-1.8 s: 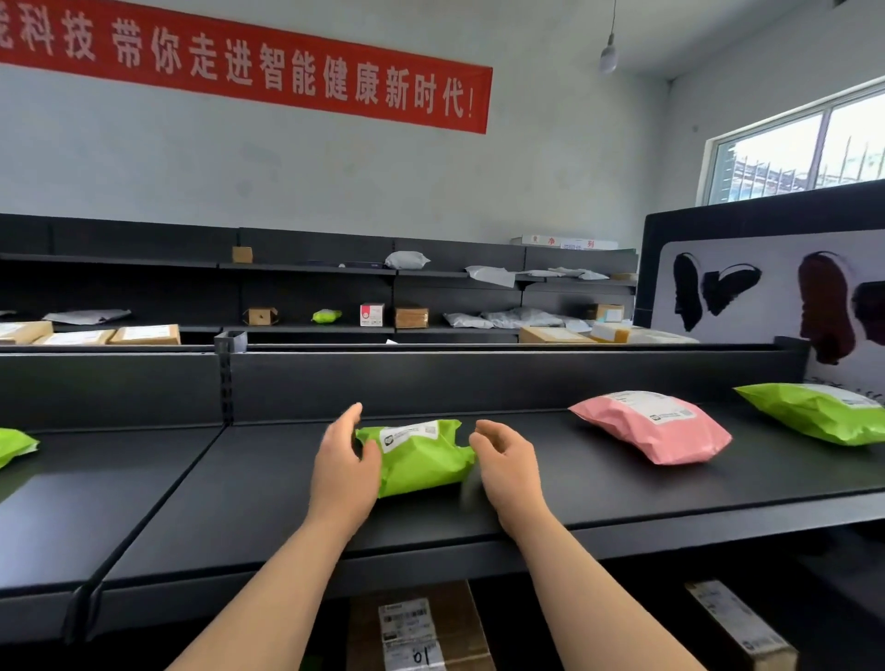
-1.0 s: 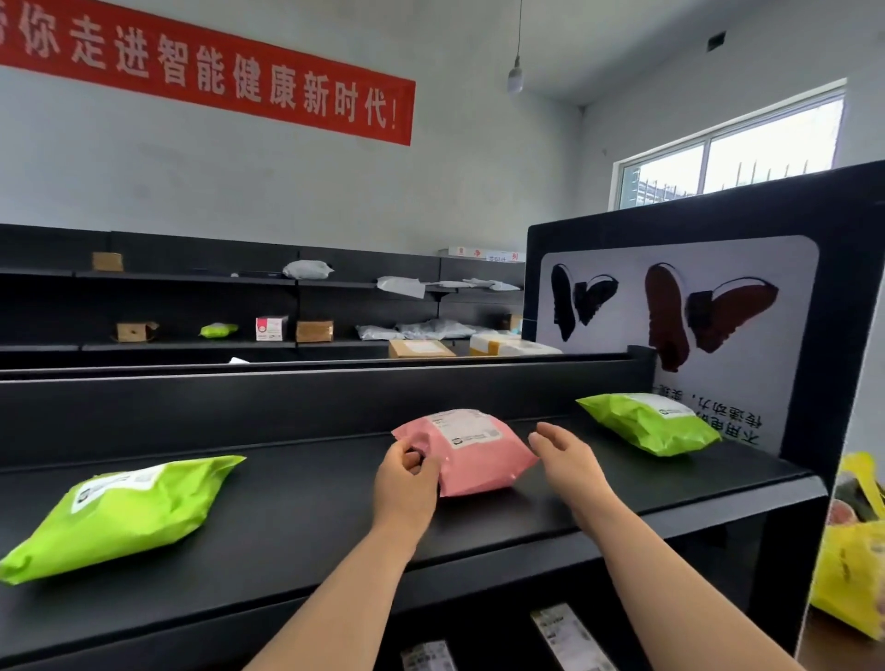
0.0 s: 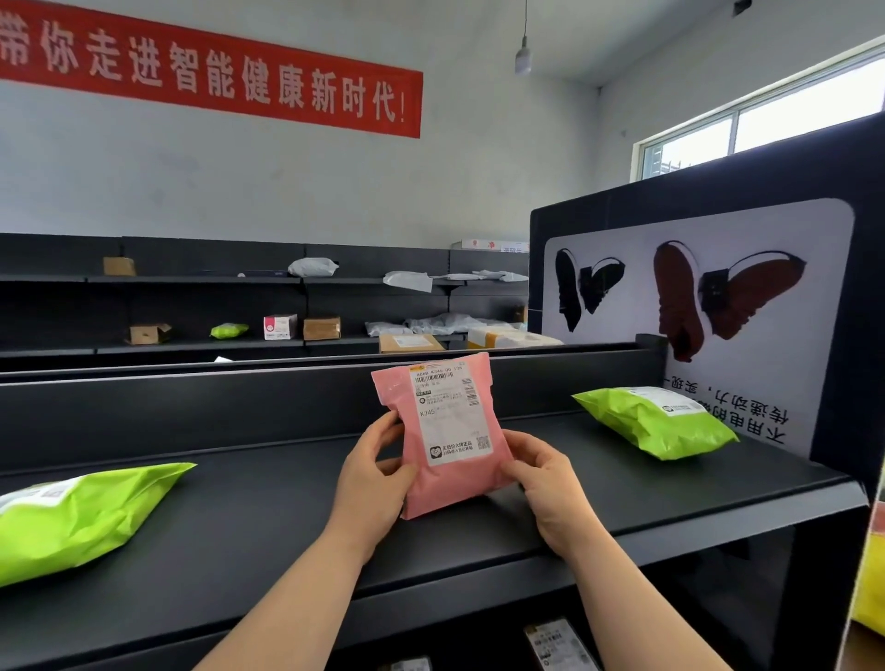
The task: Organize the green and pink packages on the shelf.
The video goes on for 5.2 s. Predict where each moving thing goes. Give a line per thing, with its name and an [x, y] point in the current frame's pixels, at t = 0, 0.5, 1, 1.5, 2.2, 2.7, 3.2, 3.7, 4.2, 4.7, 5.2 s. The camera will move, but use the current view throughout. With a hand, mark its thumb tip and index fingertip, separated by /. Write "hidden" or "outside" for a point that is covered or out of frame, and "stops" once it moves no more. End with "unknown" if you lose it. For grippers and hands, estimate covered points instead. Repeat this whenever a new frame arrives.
pink mailer bag: [445, 432] [451, 457] [440, 458] [440, 458] [440, 458] [440, 458] [440, 458] [440, 458] [440, 458] [440, 458] hidden
green mailer bag: [658, 421] [658, 421] [658, 421] [655, 419] [656, 397] [662, 398] [664, 422] [682, 417] [685, 445] hidden hidden
left hand: [418, 459]/[405, 405] [420, 442]/[408, 420] [557, 437]/[558, 414] [630, 417]/[596, 410] [653, 430]/[619, 386] [657, 428]/[622, 385] [653, 424]/[626, 414] [659, 433]/[617, 412] [425, 492]/[431, 461] outside unknown
right hand: [502, 473]/[485, 440] [504, 456]/[500, 429] [658, 427]/[651, 404] [719, 415]/[722, 408] [709, 435]/[697, 407] [716, 434]/[702, 405] [719, 421]/[713, 402] [707, 409]/[696, 393] [498, 492]/[484, 468] outside unknown

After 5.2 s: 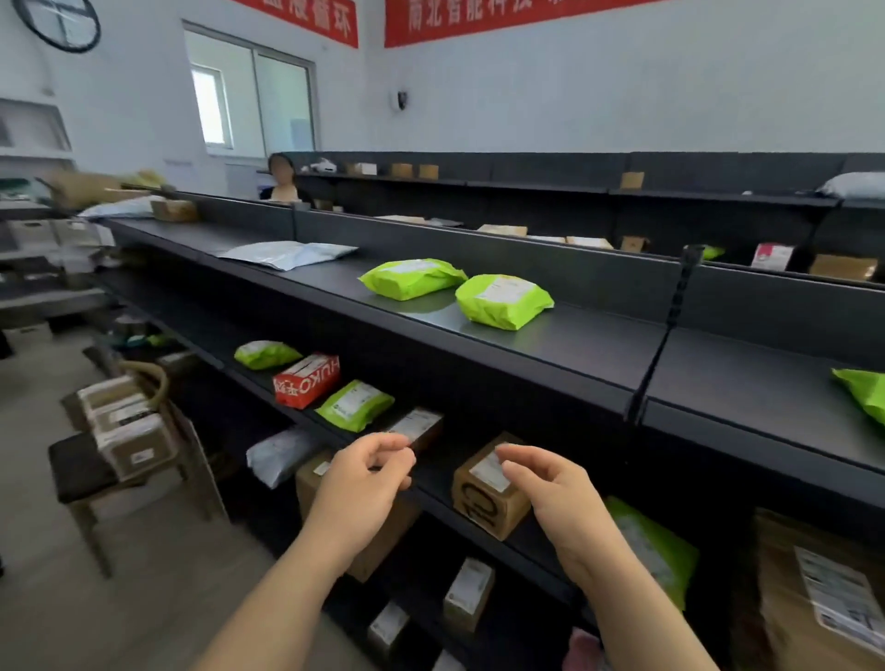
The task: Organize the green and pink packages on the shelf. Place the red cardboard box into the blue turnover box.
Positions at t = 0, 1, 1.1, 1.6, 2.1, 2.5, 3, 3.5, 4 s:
left hand: [409, 449]/[415, 438] [236, 373]/[238, 370] [219, 365]/[222, 362] [179, 338]/[184, 337] [212, 330]/[213, 332] [243, 340]/[244, 343] [250, 349]/[257, 350] [248, 348]/[257, 346] [257, 352]/[263, 353]
right hand: [503, 459]/[493, 444] [302, 364]/[298, 361] [287, 358]/[283, 355] [240, 338]/[238, 336] [265, 341]/[273, 340] [272, 347]/[289, 352] [254, 351]/[275, 348] [254, 353]/[271, 346] [272, 352]/[289, 352]

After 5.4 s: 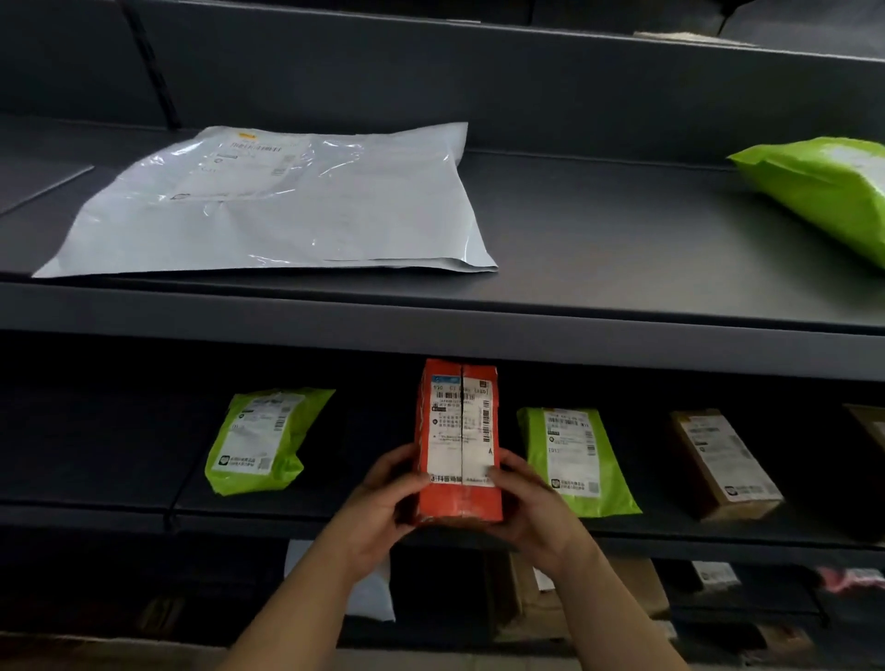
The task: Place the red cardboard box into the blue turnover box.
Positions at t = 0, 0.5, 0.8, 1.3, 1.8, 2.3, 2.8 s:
red cardboard box: [459, 443] [467, 449] [464, 449] [447, 446] [440, 456] [515, 505] [737, 632]
left hand: [435, 482]/[428, 448] [448, 497]/[437, 448] [443, 493]/[434, 450] [425, 468]/[431, 446] [410, 459]/[423, 443] [479, 493]/[497, 478] [699, 607]/[709, 583]
right hand: [482, 478]/[478, 456] [495, 495]/[490, 460] [491, 490]/[486, 457] [466, 475]/[467, 454] [453, 483]/[458, 467] [536, 540]/[542, 526] outside

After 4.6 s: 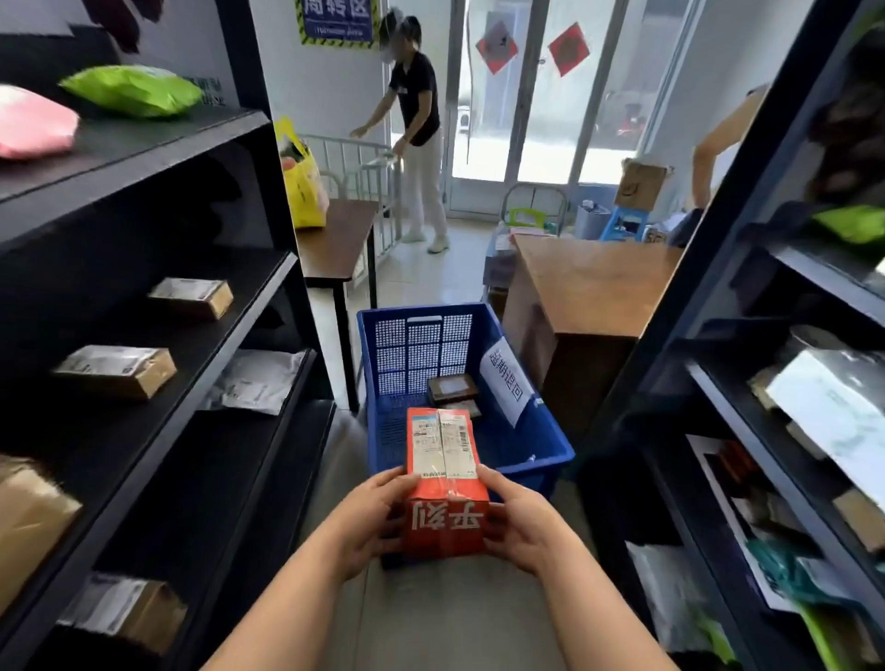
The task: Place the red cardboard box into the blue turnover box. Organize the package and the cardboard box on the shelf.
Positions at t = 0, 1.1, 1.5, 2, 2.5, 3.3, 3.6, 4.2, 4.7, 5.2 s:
red cardboard box: [444, 477] [445, 334] [458, 363] [462, 416] [468, 436] [463, 433] [463, 433] [463, 433] hidden hidden
left hand: [421, 479]/[422, 469] [435, 327]/[439, 337] [448, 353]/[450, 365] [450, 412]/[451, 417] [449, 435]/[451, 436] [441, 391]/[443, 391] [428, 344]/[430, 343] [335, 269]/[340, 265] [165, 324]/[168, 313] outside
right hand: [471, 466]/[460, 485] [458, 334]/[451, 346] [466, 365]/[462, 374] [463, 422]/[461, 426] [460, 448]/[463, 447] [461, 402]/[463, 402] [449, 348]/[445, 345] [373, 264]/[363, 258] [229, 296]/[207, 285] outside

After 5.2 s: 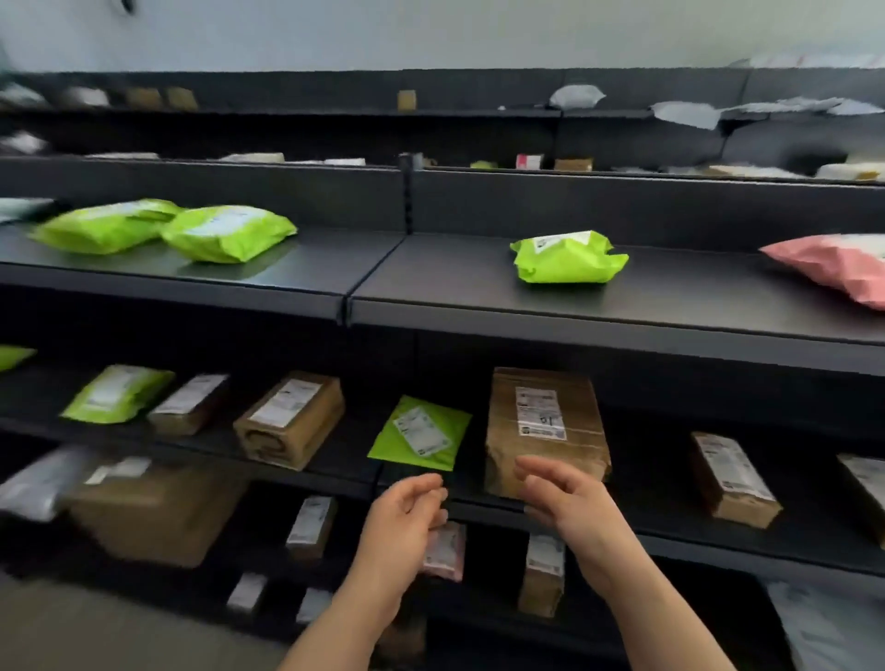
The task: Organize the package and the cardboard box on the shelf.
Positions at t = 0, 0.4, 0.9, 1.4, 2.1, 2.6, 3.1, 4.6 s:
left hand: [435, 490]/[443, 477] [146, 476]/[162, 462] outside [7, 404]/[15, 400] [91, 401]/[96, 398] [78, 404]/[89, 390] [87, 395]/[101, 383] [175, 408]/[186, 411]
right hand: [526, 481]/[514, 463] [266, 448]/[255, 432] [56, 431]/[47, 420] [110, 385]/[114, 377] [135, 398]/[142, 391] [129, 409]/[140, 399] [127, 398]/[149, 388] [197, 413]/[205, 407]

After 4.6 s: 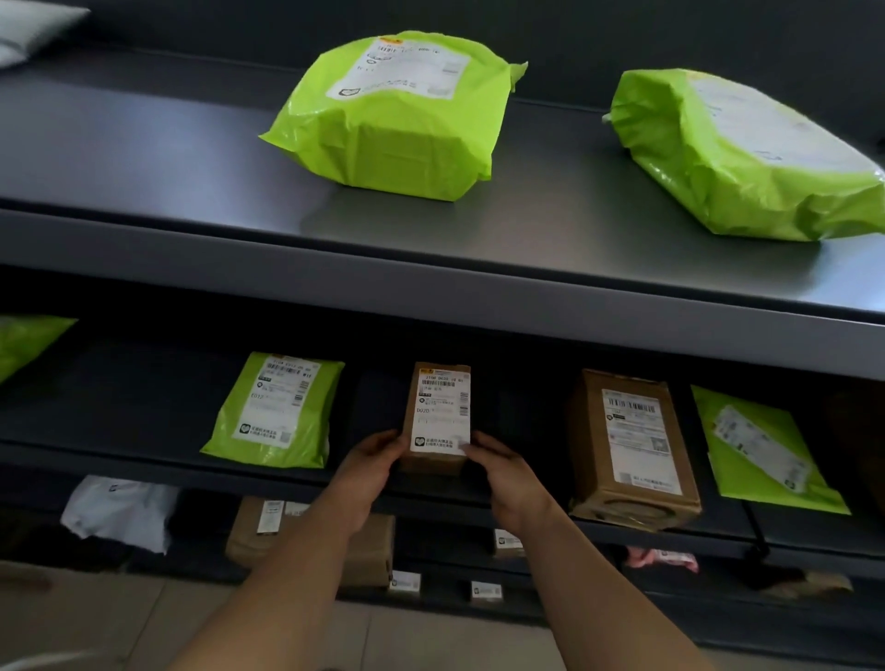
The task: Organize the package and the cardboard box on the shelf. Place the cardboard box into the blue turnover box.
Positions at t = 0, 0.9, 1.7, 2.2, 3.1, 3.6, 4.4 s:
brown cardboard box marked 10: [635, 448] [632, 449] [625, 450] [622, 447] [745, 505] outside outside
left hand: [409, 439]/[406, 432] [602, 444]/[559, 429] [606, 491]/[581, 448] [607, 481]/[580, 443] [703, 499]/[679, 465] outside outside
right hand: [456, 449]/[451, 433] [687, 449]/[695, 445] [668, 493]/[649, 456] [663, 483]/[644, 453] [806, 545]/[780, 533] outside outside

